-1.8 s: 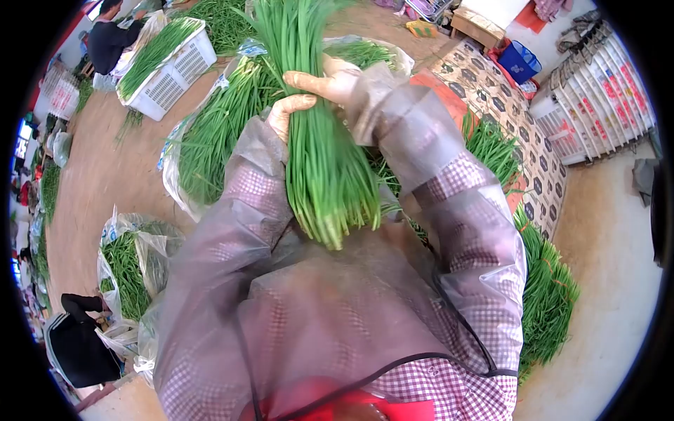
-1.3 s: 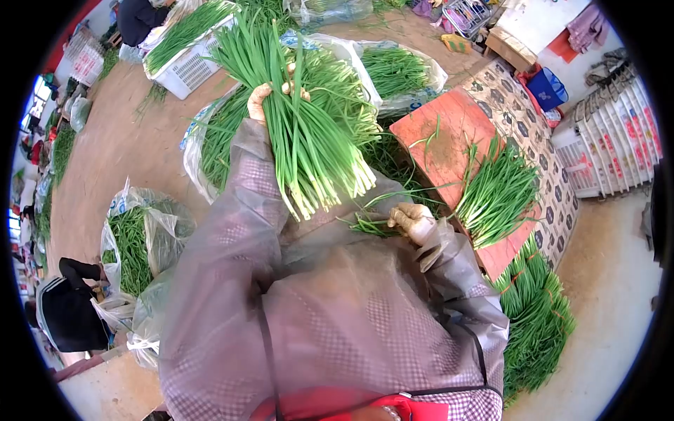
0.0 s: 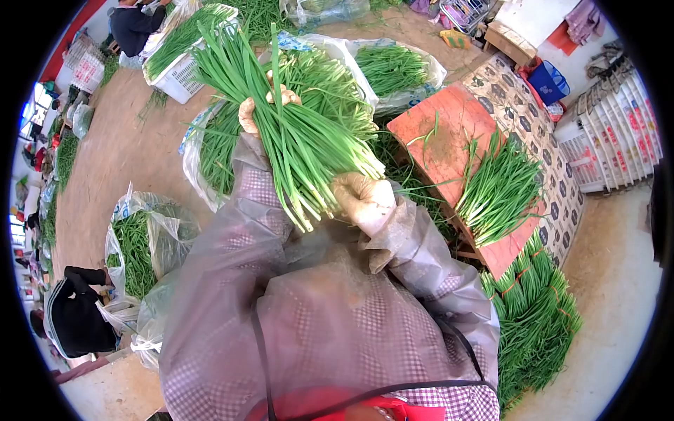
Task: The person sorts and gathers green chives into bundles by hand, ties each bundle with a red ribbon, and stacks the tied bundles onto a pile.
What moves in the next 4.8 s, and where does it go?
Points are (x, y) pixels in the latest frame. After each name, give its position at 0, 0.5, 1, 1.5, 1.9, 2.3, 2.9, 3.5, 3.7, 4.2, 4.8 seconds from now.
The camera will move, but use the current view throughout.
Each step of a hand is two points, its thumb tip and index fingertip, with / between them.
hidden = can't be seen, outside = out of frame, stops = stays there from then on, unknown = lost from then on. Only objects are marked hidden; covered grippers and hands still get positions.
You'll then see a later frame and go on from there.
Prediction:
large bunch of green chives: (286, 132) (266, 126) (276, 126) (281, 130) (269, 135) (290, 146) (284, 155) (273, 153) (260, 148) (274, 155) (323, 155)
left hand: (248, 103)/(271, 73) (220, 101)/(237, 72) (232, 103)/(253, 71) (237, 109)/(255, 76) (229, 114)/(249, 80) (247, 118)/(282, 84) (242, 130)/(278, 95) (231, 132)/(257, 95) (217, 129)/(240, 93) (243, 124)/(256, 98) (301, 111)/(343, 101)
right hand: (337, 192)/(335, 187) (412, 215)/(413, 209) (308, 219)/(294, 203) (326, 215)/(318, 203) (419, 215)/(420, 212) (379, 173)/(370, 161) (356, 167)/(352, 155) (384, 166)/(383, 167) (419, 206)/(421, 203) (356, 166)/(345, 170) (328, 170)/(345, 118)

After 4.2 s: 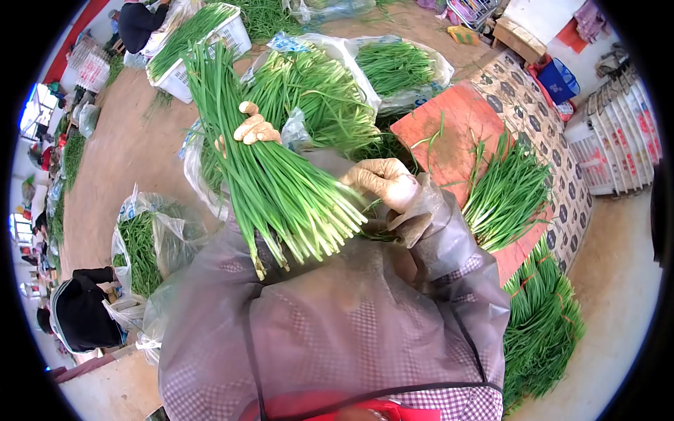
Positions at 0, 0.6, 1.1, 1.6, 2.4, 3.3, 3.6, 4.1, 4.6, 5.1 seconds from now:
large bunch of green chives: (265, 166) (316, 166) (328, 161) (314, 166) (311, 159) (314, 158) (313, 158) (317, 161) (319, 154) (318, 155)
left hand: (234, 135)/(245, 109) (292, 121)/(337, 107) (305, 131)/(352, 122) (307, 151)/(345, 123) (311, 151)/(346, 125) (318, 149)/(349, 125) (317, 150)/(348, 126) (325, 151)/(340, 149) (324, 149)/(357, 126) (320, 150)/(352, 127)
right hand: (350, 178)/(340, 180) (321, 182)/(340, 125) (319, 182)/(319, 166) (325, 166)/(327, 157) (378, 65)/(385, 65) (340, 80)/(339, 73) (374, 63)/(376, 66) (329, 105)/(320, 96) (362, 41)/(360, 30) (422, 52)/(428, 51)

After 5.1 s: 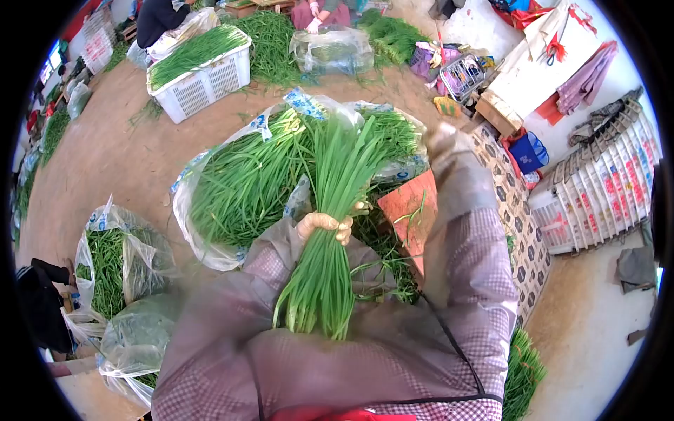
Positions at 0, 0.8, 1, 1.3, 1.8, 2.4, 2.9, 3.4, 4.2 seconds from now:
large bunch of green chives: (327, 229) (328, 232) (342, 236) (377, 241) (487, 278) (529, 307) (489, 269) (488, 268) (474, 256)
left hand: (332, 227)/(360, 207) (332, 222)/(359, 203) (348, 216)/(372, 196) (393, 223)/(409, 195) (514, 287)/(523, 264) (465, 255)/(450, 256) (488, 271)/(474, 272) (465, 301)/(460, 257) (451, 281)/(456, 252)
right hand: (426, 141)/(430, 139) (381, 203)/(394, 180) (359, 224)/(356, 200) (383, 235)/(369, 211) (493, 280)/(482, 251) (553, 297)/(543, 285) (494, 256)/(490, 255) (509, 266)/(513, 269) (453, 285)/(453, 281)

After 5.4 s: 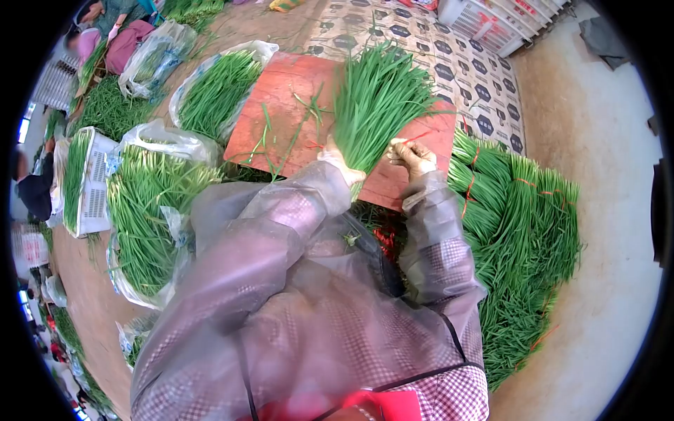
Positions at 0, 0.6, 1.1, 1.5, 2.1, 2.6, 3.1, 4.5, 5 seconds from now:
small bunch of green chives: (371, 116) (363, 105) (353, 114) (351, 114) (354, 117) (354, 119) (353, 118) (352, 114) (352, 113)
red ribbon: (411, 140) hidden hidden hidden hidden hidden hidden hidden (333, 123)
left hand: (359, 174)/(328, 134) (351, 179)/(334, 155) (298, 139)/(311, 124) (312, 141)/(311, 139) (321, 144)/(321, 148) (270, 124)/(274, 124) (289, 134)/(291, 130) (314, 134)/(316, 132) (325, 123)/(321, 111)
right hand: (399, 145)/(393, 141) (329, 135)/(329, 131) (329, 134)/(331, 128) (329, 133)/(329, 128) (328, 139)/(327, 131) (328, 140)/(328, 134) (328, 140)/(328, 133) (324, 142)/(327, 136) (331, 134)/(331, 127)

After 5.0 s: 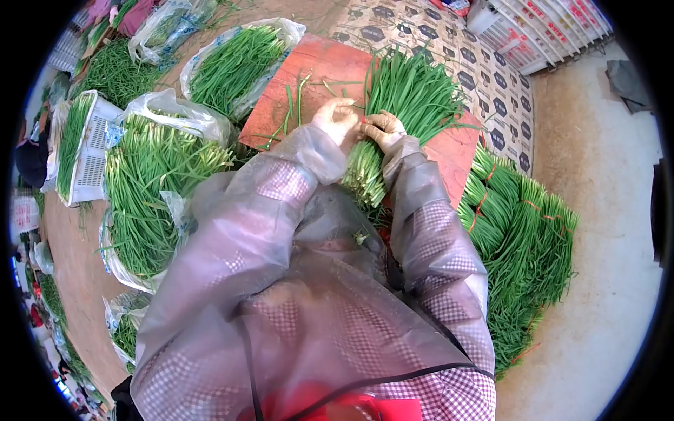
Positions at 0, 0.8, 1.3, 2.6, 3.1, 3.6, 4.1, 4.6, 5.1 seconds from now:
large bunch of green chives: (395, 118) (394, 122) (398, 127) (404, 156) (520, 117) (423, 116) (370, 150) (378, 153) (372, 149)
small bunch of green chives: (395, 118) (394, 122) (398, 127) (404, 156) (520, 117) (423, 116) (370, 150) (378, 153) (372, 149)
red ribbon: (364, 121) (373, 130) (383, 136) (365, 105) (402, 91) (351, 135) (315, 168) (322, 160) (326, 164)
left hand: (358, 120)/(355, 106) (353, 151)/(354, 119) (366, 134)/(360, 130) (338, 161)/(354, 113) (361, 164)/(367, 110) (339, 149)/(351, 90) (319, 163)/(331, 119) stops
right hand: (361, 131)/(360, 124) (379, 124)/(373, 124) (385, 138)/(378, 138) (365, 110)/(356, 106) (375, 79)/(368, 94) (363, 67)/(360, 71) (291, 196)/(286, 195) (305, 196)/(305, 193) (437, 175)/(436, 166)

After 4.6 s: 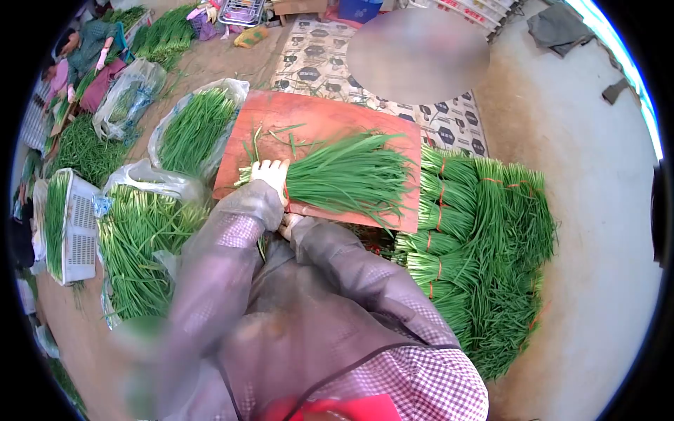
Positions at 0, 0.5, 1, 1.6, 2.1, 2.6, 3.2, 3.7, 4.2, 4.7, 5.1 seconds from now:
large bunch of green chives: (332, 177) (326, 176) (329, 175) (331, 175) (333, 172) (326, 176) (196, 254) (190, 269) (201, 240) (204, 231) (199, 240)
small bunch of green chives: (332, 177) (326, 176) (329, 175) (331, 175) (333, 172) (326, 176) (196, 254) (190, 269) (201, 240) (204, 231) (199, 240)
red ribbon: (286, 196) (290, 198) (289, 195) (289, 196) (291, 201) (298, 184) (217, 259) (211, 277) (221, 251) (214, 235) (210, 246)
left hand: (281, 198)/(286, 160) (282, 198)/(284, 159) (282, 198)/(284, 159) (282, 201)/(285, 160) (283, 202)/(284, 162) (230, 221)/(210, 183) (226, 267)/(205, 219) (218, 289)/(189, 246) (223, 263)/(183, 215) (207, 238)/(179, 192) (218, 251)/(177, 199)
right hand: (280, 230)/(279, 229) (382, 178)/(379, 171) (345, 197)/(348, 205) (406, 164)/(407, 163) (306, 200)/(294, 153) (314, 197)/(314, 155) (228, 305)/(201, 221) (139, 337)/(131, 323) unknown

